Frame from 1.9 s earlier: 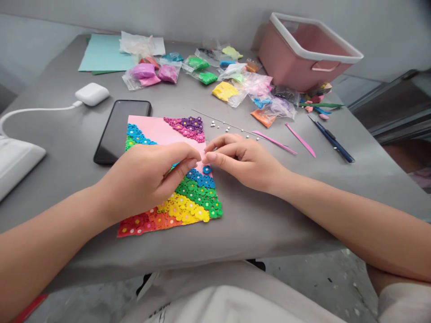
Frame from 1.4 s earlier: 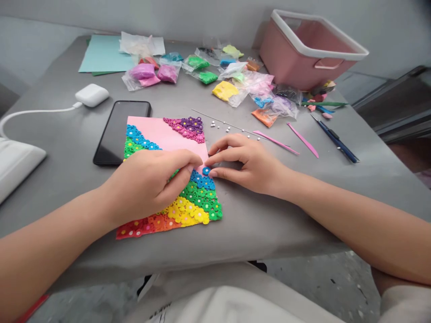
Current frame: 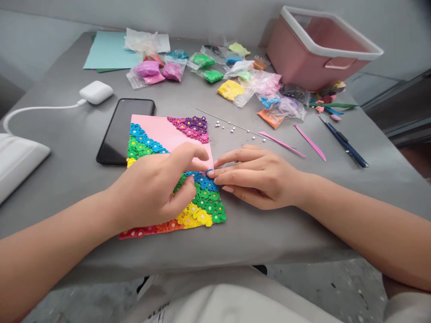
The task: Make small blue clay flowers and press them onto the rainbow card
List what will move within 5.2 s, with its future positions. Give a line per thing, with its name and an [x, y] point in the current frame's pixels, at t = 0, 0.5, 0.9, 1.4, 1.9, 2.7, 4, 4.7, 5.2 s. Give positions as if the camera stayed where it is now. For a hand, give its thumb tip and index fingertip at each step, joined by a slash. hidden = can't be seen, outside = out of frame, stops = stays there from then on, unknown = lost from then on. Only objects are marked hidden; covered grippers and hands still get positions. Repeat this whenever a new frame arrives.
pink sculpting tool: [310, 143] [310, 143] [310, 143] [310, 143] [321, 141] [235, 132] [227, 137] [240, 147] [238, 150]
blue clay lump: hidden hidden hidden hidden hidden [167, 151] [161, 150] [186, 173] [191, 180]
left hand: [185, 177]/[206, 165] [184, 176]/[208, 155] [188, 175]/[207, 172] [207, 190]/[213, 178] [204, 194]/[214, 176] [174, 161]/[199, 141] [186, 140]/[179, 168] [202, 174]/[198, 178] [202, 176]/[210, 175]
right hand: [226, 189]/[213, 189] [225, 198]/[204, 185] [250, 150]/[237, 149] [302, 133]/[299, 138] [312, 140]/[308, 132] [224, 136]/[226, 127] [214, 152]/[207, 145] [226, 160]/[226, 159] [224, 164]/[221, 165]

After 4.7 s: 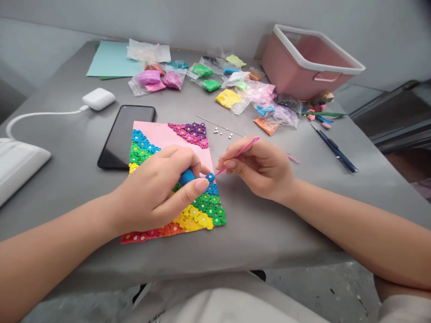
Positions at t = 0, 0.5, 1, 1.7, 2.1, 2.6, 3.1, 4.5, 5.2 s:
pink sculpting tool: [238, 155] [236, 157] [234, 161] [237, 168] [237, 170] [243, 167] [235, 167] [252, 146] [280, 127]
blue clay lump: [187, 178] [191, 184] [192, 185] [189, 186] [189, 186] [186, 184] [183, 180] [190, 184] hidden
left hand: [202, 178]/[198, 182] [202, 181]/[209, 180] [202, 181]/[209, 180] [200, 182]/[208, 182] [200, 181]/[208, 182] [198, 178]/[207, 179] [197, 174]/[203, 178] [200, 179]/[209, 180] [203, 189]/[212, 185]
right hand: [225, 165]/[224, 164] [223, 169]/[220, 171] [222, 169]/[220, 172] [223, 175]/[220, 178] [221, 178]/[221, 180] [225, 174]/[221, 176] [222, 172]/[215, 177] [233, 155]/[231, 158] [257, 135]/[257, 139]

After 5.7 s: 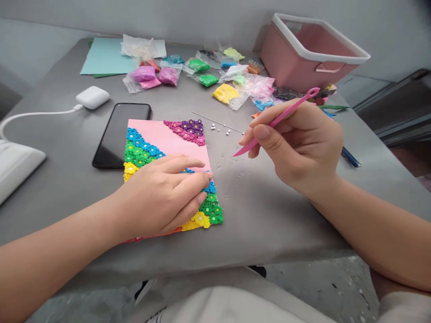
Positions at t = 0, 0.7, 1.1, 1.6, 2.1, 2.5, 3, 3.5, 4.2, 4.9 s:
rainbow flower card: [168, 175] [168, 175] [168, 175] [167, 174] [167, 172] [147, 129] [156, 134] stops
pink sculpting tool: hidden [280, 107] [308, 138] hidden hidden hidden hidden hidden [313, 137] [313, 137]
blue clay lump: hidden [187, 180] [138, 136] hidden hidden hidden [196, 120] [202, 143] [209, 149] [216, 154]
tiny white bead: [259, 141] [259, 141] [259, 141] [259, 141] [259, 141] [259, 141] [259, 140] hidden hidden [224, 173]
left hand: [199, 190]/[208, 182] [199, 179]/[201, 177] [151, 141]/[162, 139] [155, 120]/[134, 117] [160, 119]/[139, 123] [153, 58]/[137, 70] [223, 84]/[205, 127] [226, 147]/[217, 154] [225, 162]/[225, 143] [220, 159]/[225, 136]
right hand: [254, 129]/[251, 134] [271, 115]/[273, 120] [294, 136]/[302, 136] [291, 118]/[273, 122] [272, 128]/[265, 135] [275, 133]/[268, 140] [268, 136]/[261, 143] [243, 153]/[241, 156] [225, 172]/[223, 175] [229, 171]/[229, 166]

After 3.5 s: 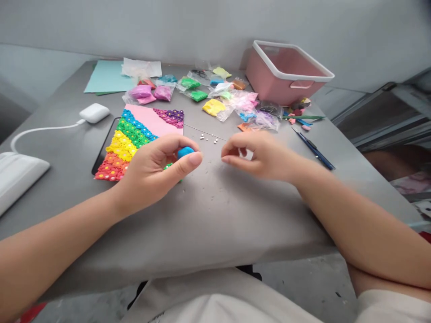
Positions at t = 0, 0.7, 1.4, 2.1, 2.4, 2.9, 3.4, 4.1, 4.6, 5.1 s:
blue clay lump: [185, 153] [192, 157] [200, 161] [216, 163] [200, 187] [205, 170] [197, 163] [196, 156] [186, 156] [167, 156]
tiny blue clay petal: hidden hidden hidden hidden hidden hidden [226, 157] [238, 140] [219, 150] hidden
left hand: [204, 155]/[199, 161] [205, 168]/[206, 152] [203, 165]/[208, 146] [151, 136]/[208, 121] [199, 184]/[216, 129] [222, 175]/[220, 169] [212, 161]/[209, 161] [201, 152]/[202, 149] [205, 162]/[193, 140] [182, 148]/[186, 164]
right hand: [227, 160]/[225, 163] [211, 177]/[210, 180] [212, 176]/[212, 171] [218, 173]/[209, 161] [208, 192]/[196, 192] [219, 175]/[211, 183] [229, 158]/[216, 160] [238, 140]/[228, 145] [216, 155]/[210, 156] [212, 167]/[215, 170]

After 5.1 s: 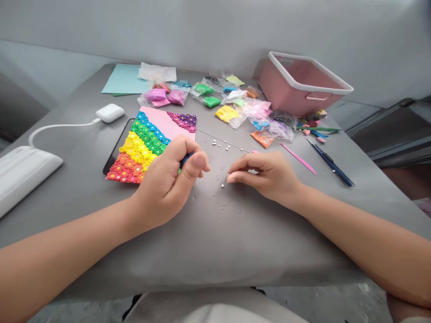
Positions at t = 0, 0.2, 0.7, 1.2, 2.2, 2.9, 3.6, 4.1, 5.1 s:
blue clay lump: [186, 161] [192, 162] hidden hidden hidden [205, 171] [225, 185] [229, 181] [198, 160]
left hand: [203, 153]/[203, 170] [201, 167]/[207, 165] [205, 180]/[221, 183] [213, 180]/[225, 175] [211, 185]/[226, 179] [207, 183]/[224, 165] [241, 192]/[236, 175] [233, 183]/[238, 183] [215, 158]/[207, 156]
right hand: [226, 174]/[228, 178] [230, 174]/[228, 176] [230, 180]/[233, 180] [229, 183]/[233, 184] [231, 182]/[227, 185] [234, 176]/[225, 174] [240, 191]/[234, 196] [249, 172]/[236, 173] [237, 175]/[237, 183]

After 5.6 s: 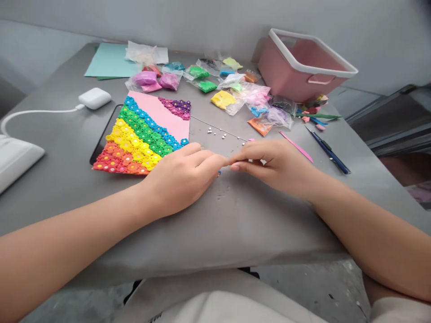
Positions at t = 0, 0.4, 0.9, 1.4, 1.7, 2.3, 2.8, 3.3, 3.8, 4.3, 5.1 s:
tiny blue clay petal: hidden hidden hidden hidden hidden [225, 173] [220, 180] [218, 180] [219, 180] [218, 180] hidden
left hand: [214, 170]/[222, 169] [215, 171]/[224, 170] [214, 173]/[221, 169] [209, 169]/[220, 170] [210, 171]/[219, 171] [210, 171]/[219, 169] [211, 173]/[221, 171] [210, 173]/[220, 168] [209, 168]/[219, 167] [211, 169]/[218, 165] [224, 174]/[227, 143]
right hand: [230, 165]/[234, 174] [237, 159]/[237, 166] [231, 170]/[229, 173] [228, 170]/[231, 174] [225, 176]/[228, 177] [228, 176]/[220, 173] [225, 177]/[221, 182] [221, 179]/[219, 181] [221, 179]/[216, 180] [220, 180]/[217, 179] [227, 175]/[222, 168]

